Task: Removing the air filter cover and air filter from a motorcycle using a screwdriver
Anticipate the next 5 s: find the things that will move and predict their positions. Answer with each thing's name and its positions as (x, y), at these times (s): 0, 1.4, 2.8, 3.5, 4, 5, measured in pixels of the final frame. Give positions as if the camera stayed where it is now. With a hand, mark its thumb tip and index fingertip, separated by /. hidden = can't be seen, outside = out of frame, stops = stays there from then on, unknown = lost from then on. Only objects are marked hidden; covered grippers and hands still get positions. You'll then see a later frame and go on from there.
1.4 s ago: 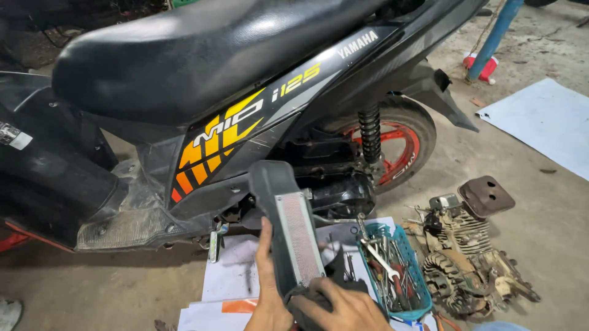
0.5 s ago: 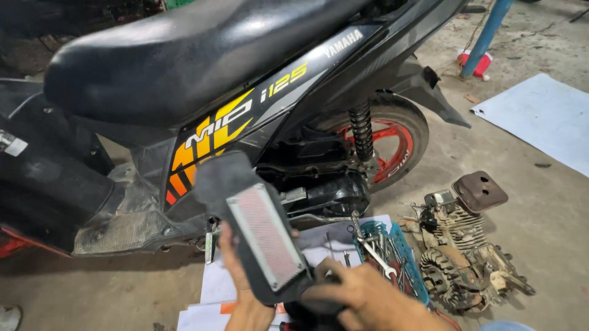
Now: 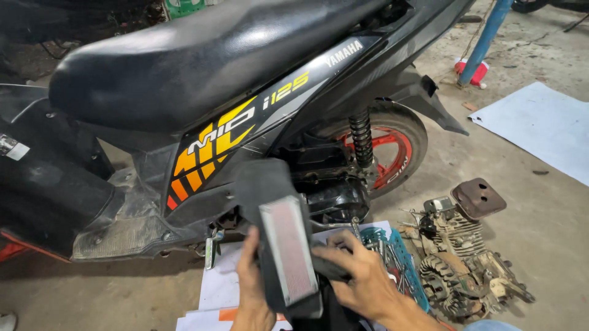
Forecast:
black-framed pink air filter: (280, 237) (287, 238) (246, 237) (253, 231) (220, 254) (236, 245)
black cleaning rag: (335, 285) (337, 286) (332, 295) (325, 295) (334, 293) (326, 290)
left hand: (253, 233)/(283, 224) (266, 221)/(296, 227) (236, 254)/(252, 221) (244, 244)/(267, 215) (219, 280)/(220, 247) (229, 268)/(239, 232)
right hand: (325, 279)/(315, 252) (354, 278)/(315, 250) (326, 266)/(326, 260) (320, 263)/(317, 253) (319, 261)/(311, 247) (322, 276)/(315, 254)

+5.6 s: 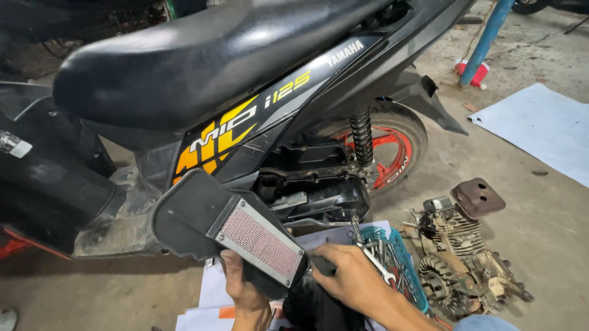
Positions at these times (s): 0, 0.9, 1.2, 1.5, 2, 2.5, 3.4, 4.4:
black-framed pink air filter: (234, 235) (253, 232) (259, 231) (264, 230) (291, 245) (301, 253) (310, 258) (317, 272)
black cleaning rag: (315, 292) (329, 297) (324, 306) (356, 285) (324, 277) (326, 290) (327, 287) (345, 254)
right hand: (315, 270)/(311, 255) (319, 256)/(310, 263) (307, 276)/(295, 277) (341, 246)/(341, 235) (334, 289)/(307, 267) (338, 288)/(308, 273) (340, 292)/(306, 278) (334, 242)/(335, 217)

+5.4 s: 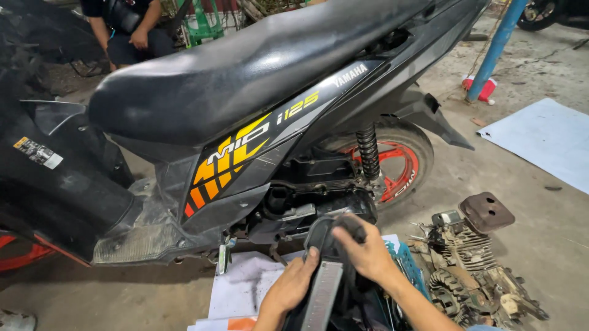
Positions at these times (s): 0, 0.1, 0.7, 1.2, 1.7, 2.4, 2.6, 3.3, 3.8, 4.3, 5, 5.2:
black-framed pink air filter: (322, 280) (326, 279) (320, 281) (318, 287) (321, 285) (321, 281) (323, 281) (318, 274) (316, 274) (285, 265) (288, 250) (305, 266)
black cleaning rag: (352, 257) (353, 247) (343, 251) (345, 245) (340, 258) (337, 249) (349, 240) (354, 246) (344, 253) (363, 275) (331, 270) (348, 244)
left hand: (312, 250)/(318, 273) (312, 248)/(322, 271) (308, 247)/(313, 271) (309, 251)/(319, 266) (313, 251)/(322, 270) (314, 252)/(327, 262) (314, 251)/(324, 260) (303, 244)/(315, 249) (302, 242)/(315, 256) (262, 240)/(265, 234) (256, 237)/(271, 225) (272, 245)/(291, 233)
right hand: (333, 238)/(330, 223) (341, 224)/(337, 219) (343, 250)/(324, 225) (350, 245)/(327, 227) (341, 255)/(321, 241) (334, 259)/(320, 242) (343, 245)/(332, 229) (343, 240)/(335, 223) (332, 254)/(324, 239) (350, 242)/(353, 237) (318, 251)/(313, 238) (342, 221)/(342, 208)

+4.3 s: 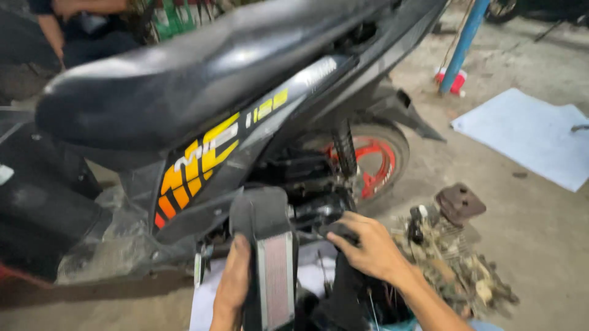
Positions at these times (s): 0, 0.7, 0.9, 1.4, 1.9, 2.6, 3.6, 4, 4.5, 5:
black-framed pink air filter: (270, 265) (271, 251) (289, 266) (289, 265) (294, 271) (284, 249) (296, 235) (304, 211) (275, 227) (286, 222)
black cleaning rag: (348, 271) (315, 270) (331, 241) (327, 256) (329, 250) (335, 240) (334, 269) (343, 261) (363, 253) (355, 272)
left hand: (243, 241)/(248, 234) (236, 240)/(253, 225) (253, 247)/(273, 232) (261, 245)/(277, 245) (263, 248)/(280, 246) (249, 229)/(258, 221) (263, 227)/(288, 217) (266, 229)/(278, 215) (219, 239)/(247, 228) (259, 240)/(270, 244)
right hand: (333, 238)/(337, 233) (300, 251)/(294, 237) (323, 218)/(323, 204) (312, 240)/(308, 230) (313, 238)/(317, 235) (321, 225)/(320, 216) (327, 253)/(319, 237) (333, 239)/(325, 221) (374, 202)/(369, 198) (346, 218)/(341, 218)

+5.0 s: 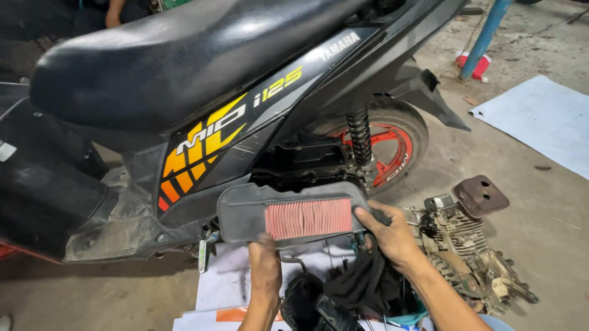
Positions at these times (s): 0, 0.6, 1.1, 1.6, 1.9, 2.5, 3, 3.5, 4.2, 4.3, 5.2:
black-framed pink air filter: (294, 216) (298, 218) (289, 223) (302, 239) (306, 243) (302, 243) (305, 243) (303, 241) (296, 233) (296, 234) (313, 222)
black cleaning rag: (366, 271) (367, 282) (349, 240) (338, 263) (361, 272) (350, 307) (355, 308) (346, 292) (332, 284) (331, 285) (347, 277)
left hand: (265, 234)/(277, 238) (296, 229)/(291, 230) (288, 224)/(269, 212) (304, 234)/(304, 238) (304, 231)/(307, 233) (301, 234)/(304, 236) (303, 236)/(304, 243) (305, 237)/(305, 240) (302, 233)/(303, 242) (302, 232)/(302, 239) (321, 244)/(319, 231)
right hand: (359, 214)/(352, 213) (332, 228)/(370, 210) (337, 236)/(329, 218) (344, 265)/(319, 243) (350, 253)/(336, 231) (329, 271)/(314, 249) (334, 265)/(317, 241) (334, 256)/(327, 231) (328, 271)/(316, 253) (328, 271)/(316, 251) (330, 231)/(340, 225)

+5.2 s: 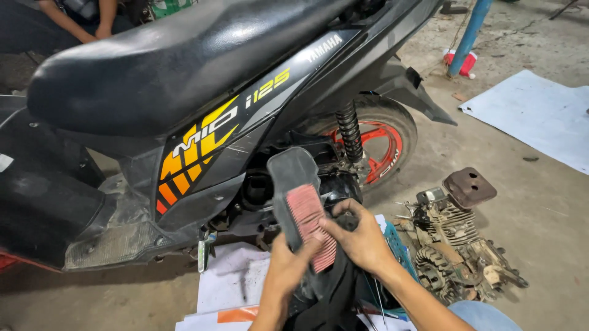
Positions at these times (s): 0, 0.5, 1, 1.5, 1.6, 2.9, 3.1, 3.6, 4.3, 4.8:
black-framed pink air filter: (306, 216) (318, 226) (299, 223) (316, 231) (311, 230) (309, 231) (310, 230) (293, 221) (297, 217) (323, 215)
black cleaning rag: (341, 267) (345, 278) (346, 271) (339, 244) (333, 243) (336, 246) (342, 246) (342, 240) (347, 274) (345, 278)
left hand: (315, 236)/(313, 225) (323, 252)/(320, 234) (300, 225)/(303, 229) (314, 232)/(314, 239) (307, 229)/(311, 238) (305, 231)/(309, 240) (306, 230)/(310, 238) (278, 215)/(294, 222) (249, 221)/(300, 219) (259, 211)/(301, 211)
right hand: (323, 224)/(332, 217) (320, 230)/(317, 217) (335, 229)/(339, 213) (334, 236)/(322, 211) (333, 245)/(316, 221) (331, 254)/(323, 224) (332, 242)/(329, 215) (348, 212)/(341, 198) (325, 228)/(316, 227) (345, 228)/(336, 226)

